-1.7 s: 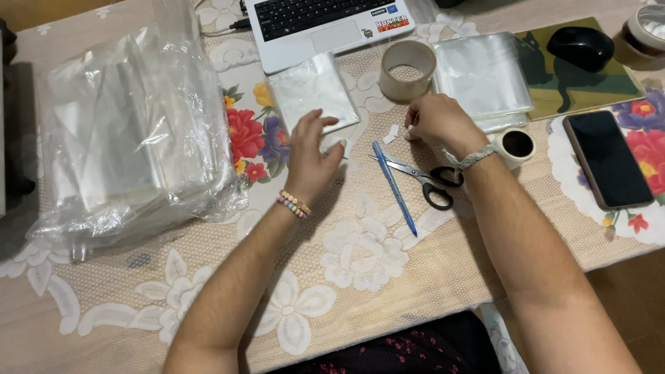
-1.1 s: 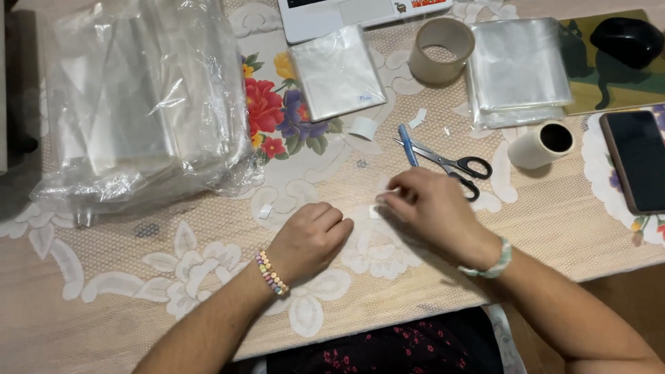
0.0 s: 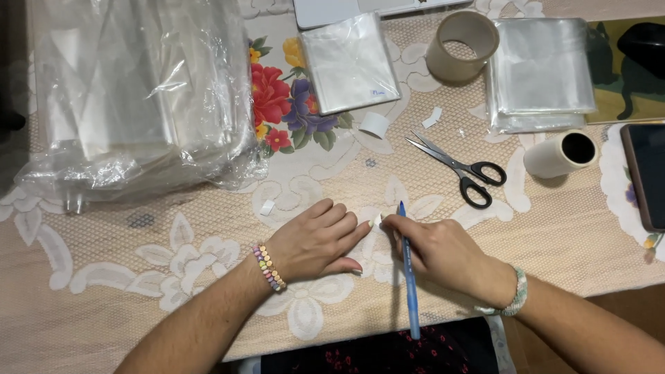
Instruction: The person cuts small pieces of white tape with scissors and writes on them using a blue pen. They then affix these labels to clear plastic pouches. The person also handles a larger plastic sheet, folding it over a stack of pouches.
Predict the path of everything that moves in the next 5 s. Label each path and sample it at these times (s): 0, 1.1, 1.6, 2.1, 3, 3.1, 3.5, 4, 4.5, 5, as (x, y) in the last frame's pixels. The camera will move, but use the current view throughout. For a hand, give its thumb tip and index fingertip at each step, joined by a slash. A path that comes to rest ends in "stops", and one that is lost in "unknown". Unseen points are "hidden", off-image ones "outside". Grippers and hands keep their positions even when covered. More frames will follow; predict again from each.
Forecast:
blue ballpoint pen: (408, 270) (431, 189) (429, 187) (428, 186) (433, 184) (433, 185) (430, 184) (434, 182) (390, 150) (388, 159)
right hand: (397, 239)/(383, 223) (386, 222)/(382, 216) (386, 222)/(380, 216) (384, 222)/(381, 217) (388, 217)/(383, 211) (387, 215)/(383, 211) (387, 219)/(382, 212) (389, 214)/(386, 207) (404, 191)/(414, 205) (379, 225)/(383, 213)

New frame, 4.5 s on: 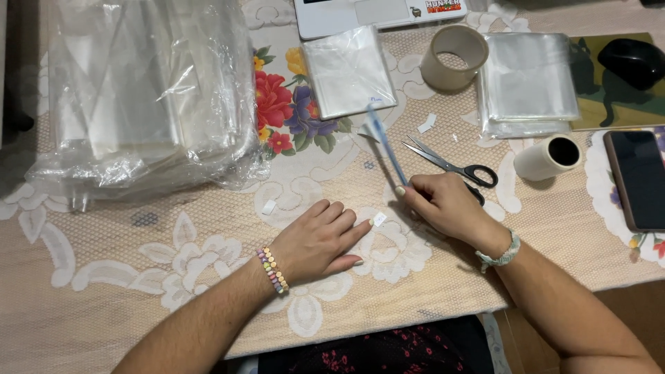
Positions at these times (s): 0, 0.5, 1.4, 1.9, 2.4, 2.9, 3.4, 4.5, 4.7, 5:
small white label: (379, 219) (376, 219) (373, 233) (373, 238) (375, 243) (365, 246) (371, 246) (638, 52) (602, 70) (590, 77)
left hand: (365, 262)/(367, 223) (365, 262)/(368, 224) (362, 235)/(370, 233) (366, 249)/(372, 249) (364, 250)/(371, 250) (363, 253)/(370, 255) (357, 248)/(362, 252) (494, 42)/(505, 50) (494, 39)/(490, 38) (490, 40)/(490, 36)
right hand: (401, 190)/(411, 205) (378, 224)/(381, 213) (378, 236)/(373, 223) (374, 246)/(368, 224) (374, 250)/(368, 227) (374, 246)/(370, 248) (387, 246)/(383, 249) (608, 92)/(644, 59) (570, 106)/(603, 76) (559, 108)/(588, 83)

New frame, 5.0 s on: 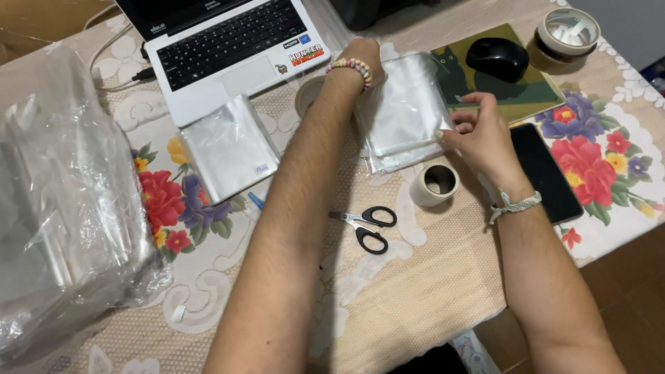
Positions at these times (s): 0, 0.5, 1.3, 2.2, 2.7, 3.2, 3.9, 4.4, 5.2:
pack of clear plastic pouches: (405, 104) (404, 85) (228, 343) outside outside outside (216, 338) (212, 333) (219, 330)
small white label: (459, 99) (477, 72) (305, 285) outside outside outside (290, 337) (295, 328) (290, 334)
left hand: (369, 71)/(371, 65) (377, 57)/(389, 14) (210, 315)/(217, 248) outside outside outside (267, 360)/(278, 344) (265, 364)/(284, 338) (259, 367)/(279, 333)
right hand: (441, 135)/(461, 102) (443, 120)/(479, 80) (304, 354)/(319, 280) outside (292, 368)/(287, 356) outside (300, 332)/(300, 332) (302, 325)/(310, 325) (305, 321)/(310, 305)

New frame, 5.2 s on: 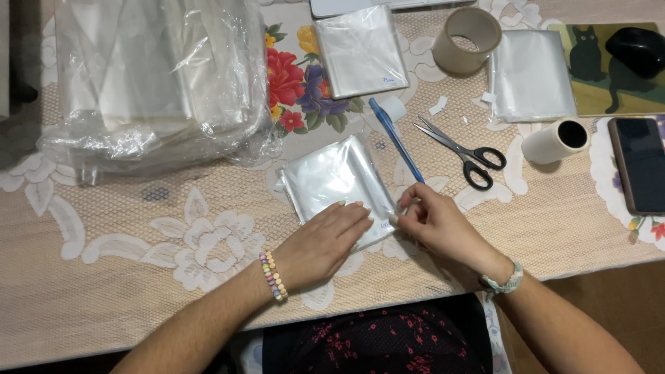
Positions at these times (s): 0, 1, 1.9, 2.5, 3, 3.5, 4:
pack of clear plastic pouches: (339, 193) (346, 179) (350, 37) (359, 45) stops
pack of clear plastic pouches: (531, 76) (531, 76) (539, 74) (535, 72) (612, 8) (547, 75) (395, 196)
small white label: (383, 225) (379, 219) (391, 120) (398, 62) stops
small white paper scrap: (488, 98) (488, 98) (488, 98) (484, 92) (520, 44) (454, 158) (413, 188)
left hand: (350, 244)/(369, 223) (323, 194)/(315, 183) (342, 45)/(297, 29) (354, 68)/(304, 48) (311, 152)/(318, 131) (438, 157)/(442, 148) (405, 197)/(404, 175)
right hand: (396, 221)/(400, 211) (382, 207)/(375, 195) (558, 79)/(571, 69) (544, 71)/(564, 78) outside (572, 77)/(612, 71) (397, 177)/(413, 170)

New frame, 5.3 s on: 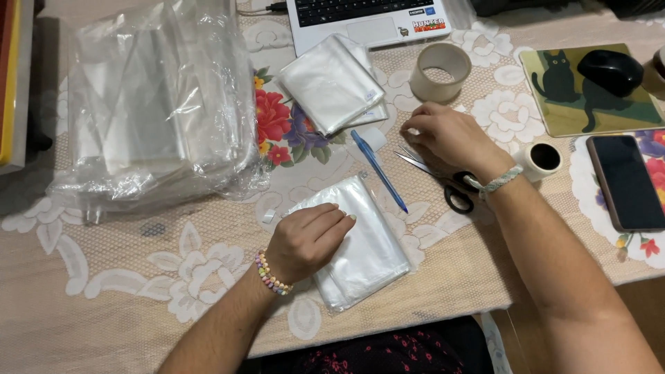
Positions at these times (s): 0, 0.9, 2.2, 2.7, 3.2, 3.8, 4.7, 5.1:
small white label: (412, 132) (374, 220) (393, 233) (391, 232) (385, 232) (394, 235) (396, 225) (395, 224)
left hand: (350, 224)/(355, 221) (367, 220)/(371, 214) (387, 236)/(385, 236) (381, 235)/(383, 232) (376, 227)/(374, 229) (389, 236)/(394, 227) stops
right hand: (414, 141)/(405, 130) (386, 226)/(384, 201) (401, 243)/(403, 241) (397, 235)/(397, 241) (398, 239)/(386, 234) (396, 236)/(401, 232) (400, 234)/(403, 226) (398, 234)/(401, 226)

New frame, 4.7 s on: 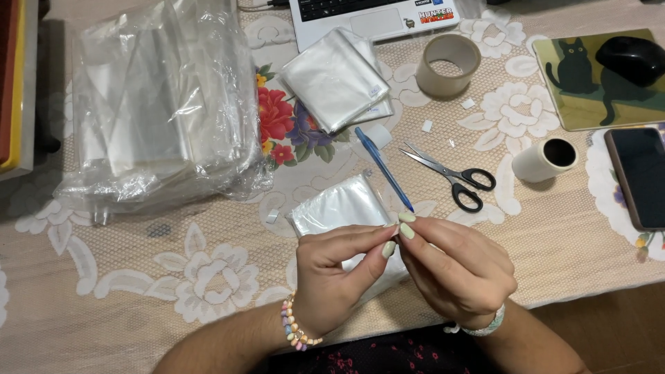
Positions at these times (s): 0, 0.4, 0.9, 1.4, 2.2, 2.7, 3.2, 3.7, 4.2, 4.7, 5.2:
small white label: (397, 231) (396, 229) (395, 225) (393, 227) (378, 179) (374, 182) (374, 186) (374, 183) (374, 181) (373, 181) (368, 175)
left hand: (389, 246)/(394, 229) (387, 246)/(392, 229) (386, 244)/(392, 229) (381, 229)/(383, 223) (373, 172)/(378, 160) (368, 176)/(374, 164) (369, 179)/(374, 167) (369, 179)/(374, 167) (370, 179)/(375, 166) (369, 178)/(374, 165) (363, 170)/(371, 155)
right hand: (400, 241)/(403, 232) (399, 240)/(401, 232) (400, 236)/(404, 227) (397, 230)/(401, 230) (384, 188)/(378, 181) (375, 189)/(370, 184) (377, 193)/(374, 189) (375, 190)/(370, 187) (376, 184)/(371, 182) (375, 182)/(369, 181) (379, 179)/(365, 177)

